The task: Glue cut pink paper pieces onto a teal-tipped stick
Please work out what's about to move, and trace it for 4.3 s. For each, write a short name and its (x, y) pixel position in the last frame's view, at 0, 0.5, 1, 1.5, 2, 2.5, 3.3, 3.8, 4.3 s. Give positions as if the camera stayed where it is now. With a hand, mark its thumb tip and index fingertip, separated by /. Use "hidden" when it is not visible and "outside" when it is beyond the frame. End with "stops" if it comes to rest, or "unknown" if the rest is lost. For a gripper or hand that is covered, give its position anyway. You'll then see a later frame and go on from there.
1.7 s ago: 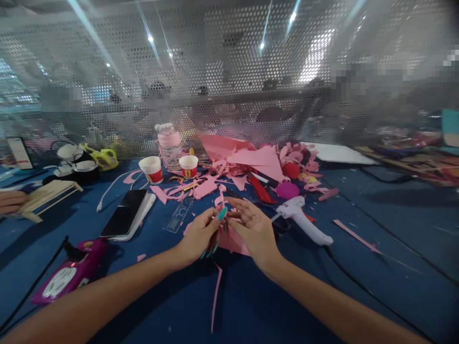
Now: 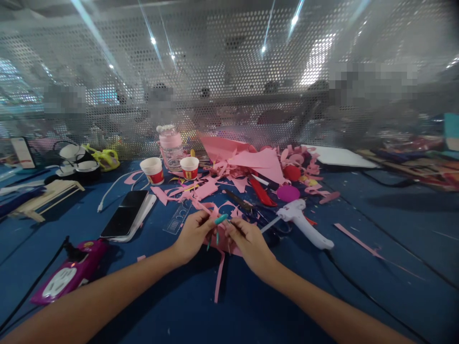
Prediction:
pink paper strip: (222, 229) (222, 219) (224, 219) (223, 210) (225, 205) (228, 205) (227, 214) (227, 219) (231, 220)
left hand: (221, 215)/(216, 223) (210, 211)/(212, 208) (211, 211)/(213, 203) (219, 205)/(221, 203) (220, 209)/(222, 201) (221, 208)/(222, 202) (224, 218)/(219, 206) (214, 209)/(208, 206) (218, 217)/(212, 209)
right hand: (225, 222)/(227, 236) (229, 216)/(229, 231) (230, 219)/(230, 234) (233, 216)/(232, 230) (236, 215)/(232, 225) (235, 216)/(231, 227) (234, 220)/(228, 230) (235, 224)/(240, 207) (241, 225)/(234, 213)

